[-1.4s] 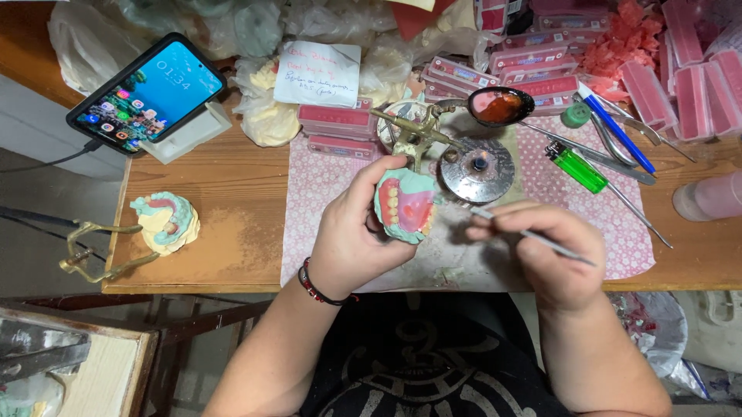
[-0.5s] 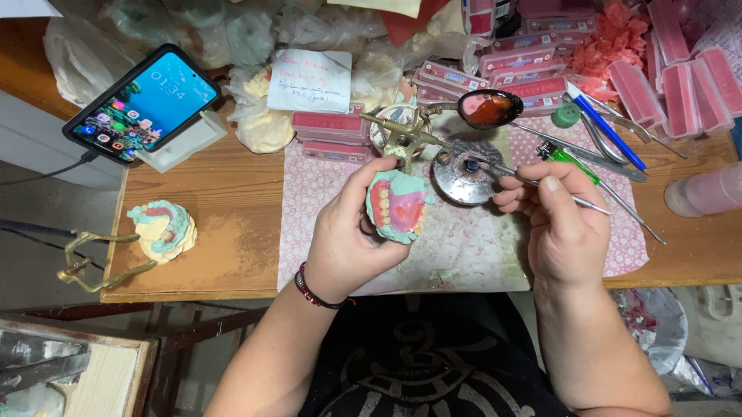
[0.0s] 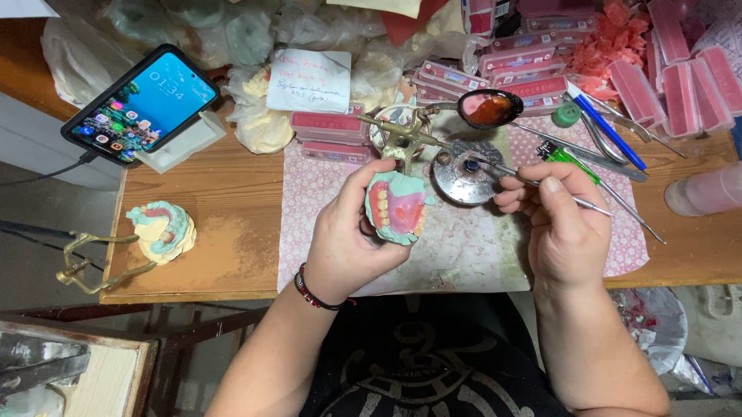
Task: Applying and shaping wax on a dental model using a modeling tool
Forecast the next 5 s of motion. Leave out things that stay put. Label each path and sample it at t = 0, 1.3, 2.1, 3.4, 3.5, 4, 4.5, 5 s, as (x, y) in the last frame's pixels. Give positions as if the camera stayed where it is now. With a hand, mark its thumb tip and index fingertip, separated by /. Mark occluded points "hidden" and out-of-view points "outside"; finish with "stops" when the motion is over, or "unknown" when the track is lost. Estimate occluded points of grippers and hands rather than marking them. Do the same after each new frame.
metal wax modeling tool: (538, 184) (539, 185) (540, 186) (500, 235) (500, 235) (502, 231) (501, 241) (496, 255)
right hand: (546, 181)/(528, 173) (544, 182)/(528, 175) (546, 182)/(529, 174) (502, 242)/(478, 231) (501, 242)/(477, 231) (505, 236)/(481, 225) (503, 246)/(479, 236) (494, 263)/(473, 255)

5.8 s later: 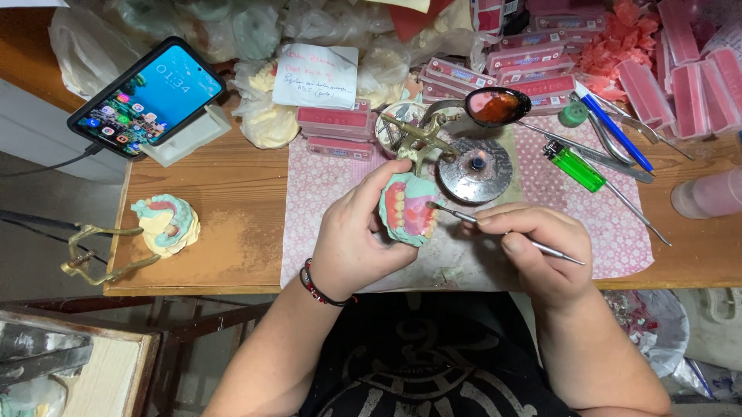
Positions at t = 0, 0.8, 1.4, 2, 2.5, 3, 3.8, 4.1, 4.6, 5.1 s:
metal wax modeling tool: (506, 233) (508, 235) (523, 231) (577, 137) (537, 200) (519, 214) (506, 220) (511, 215) (510, 227) (506, 222)
right hand: (508, 238)/(486, 226) (509, 242)/(488, 233) (523, 242)/(497, 225) (584, 125)/(565, 123) (547, 196)/(521, 191) (527, 216)/(509, 207) (515, 227)/(497, 215) (520, 219)/(502, 206) (516, 230)/(497, 220) (516, 229)/(498, 217)

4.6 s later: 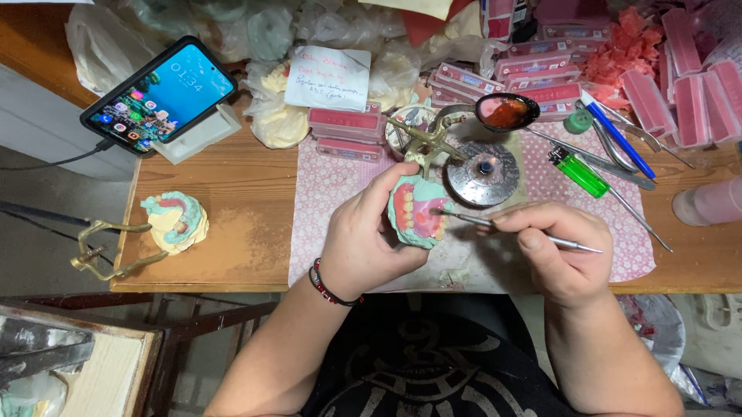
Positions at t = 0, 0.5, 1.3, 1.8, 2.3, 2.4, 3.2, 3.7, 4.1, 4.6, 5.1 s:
metal wax modeling tool: (517, 231) (514, 225) (584, 161) (512, 218) (511, 228) (508, 229) (505, 242) (510, 249) (523, 239) (579, 154) (542, 204)
left hand: (417, 252)/(413, 168) (416, 249)/(412, 169) (422, 249)/(412, 170) (423, 243)/(413, 168) (422, 244)/(413, 169) (424, 244)/(414, 169) (435, 236)/(406, 171) (430, 232)/(401, 170) (431, 236)/(392, 171) (437, 242)/(391, 168) (440, 248)/(403, 173)
right hand: (524, 233)/(504, 223) (524, 233)/(505, 221) (595, 156)/(574, 152) (517, 225)/(500, 215) (519, 234)/(500, 223) (520, 237)/(498, 227) (516, 251)/(492, 240) (519, 256)/(495, 247) (529, 251)/(507, 239) (585, 145)/(566, 141) (550, 208)/(530, 194)

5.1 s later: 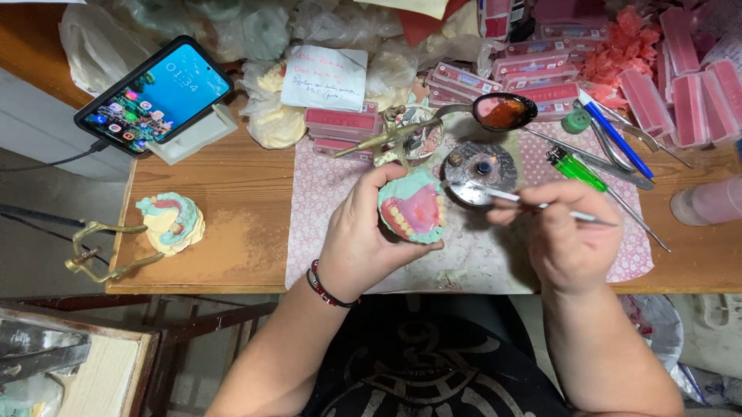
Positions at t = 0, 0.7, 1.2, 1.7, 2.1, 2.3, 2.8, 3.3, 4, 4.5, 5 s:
metal wax modeling tool: (539, 205) (501, 228) (504, 228) (496, 241) (496, 248) (493, 248) (575, 186) (573, 155) (498, 243) (496, 252) (499, 253)
left hand: (437, 249)/(400, 174) (443, 256)/(407, 176) (442, 256)/(409, 176) (440, 244)/(406, 176) (437, 240)/(404, 176) (437, 239)/(402, 177) (425, 233)/(395, 169) (428, 232)/(387, 168) (418, 221)/(386, 173) stops
right hand: (547, 208)/(527, 194) (507, 234)/(489, 222) (512, 235)/(494, 223) (502, 251)/(483, 238) (502, 260)/(482, 245) (500, 261)/(479, 246) (582, 173)/(561, 175) (585, 147)/(565, 143) (500, 260)/(486, 246) (502, 269)/(483, 253) (503, 266)/(483, 253)

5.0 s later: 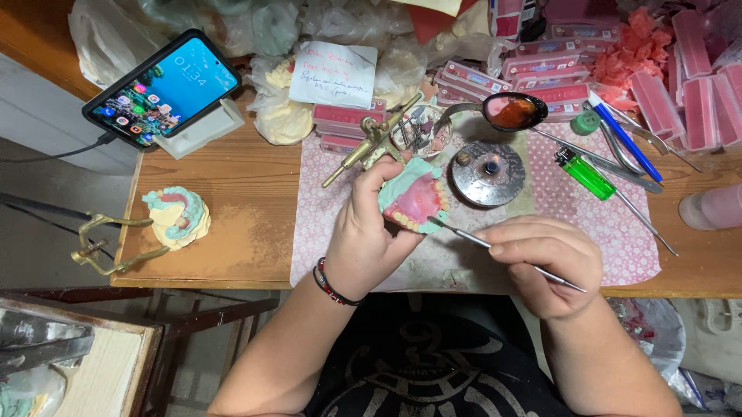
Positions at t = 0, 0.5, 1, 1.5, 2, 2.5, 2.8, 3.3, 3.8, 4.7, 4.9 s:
teal dental model with pink wax on brass articulator: (413, 190) (417, 194) (417, 195) (416, 194) (417, 194) (416, 194) (416, 195) (411, 191) (407, 192) (419, 210) (420, 208)
metal wax modeling tool: (507, 255) (508, 238) (495, 250) (488, 248) (496, 258) (505, 246) (508, 251) (548, 231) (593, 169) (491, 195) (494, 194)
left hand: (426, 220)/(396, 169) (429, 224)/(400, 172) (428, 224)/(404, 172) (431, 223)/(405, 169) (428, 225)/(402, 171) (428, 224)/(401, 173) (427, 226)/(400, 172) (429, 233)/(397, 164) (430, 232)/(396, 164) (440, 246)/(396, 179) (440, 242)/(393, 176)
right hand: (510, 268)/(490, 255) (511, 253)/(492, 235) (500, 267)/(479, 245) (491, 269)/(474, 247) (503, 281)/(481, 255) (510, 267)/(490, 247) (514, 269)/(493, 252) (570, 252)/(549, 231) (593, 168)/(587, 161) (415, 280)/(469, 235) (410, 265)/(471, 225)

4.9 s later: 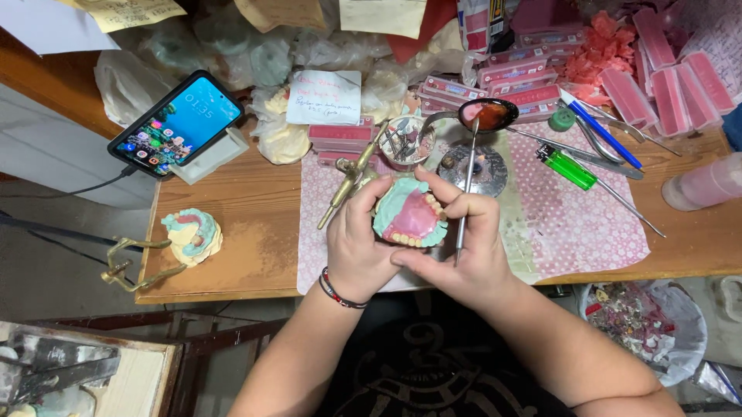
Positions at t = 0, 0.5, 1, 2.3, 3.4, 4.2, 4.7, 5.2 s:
teal dental model with pink wax on brass articulator: (406, 208) (450, 216) (416, 231) (413, 176) (415, 181) stops
metal wax modeling tool: (467, 189) (508, 180) (492, 188) (541, 170) (563, 145) (515, 199) (554, 144) (545, 181)
left hand: (429, 239)/(380, 183) (418, 267)/(391, 233) (419, 267)/(415, 176) (419, 201)/(407, 140) (425, 208)/(408, 147) (424, 207)/(414, 146) stops
right hand: (400, 260)/(450, 218) (448, 259)/(499, 209) (447, 269)/(479, 219) (556, 162)/(531, 159) (577, 135)/(560, 139) (526, 205)/(514, 195) (558, 133)/(544, 135) (554, 175)/(537, 172)

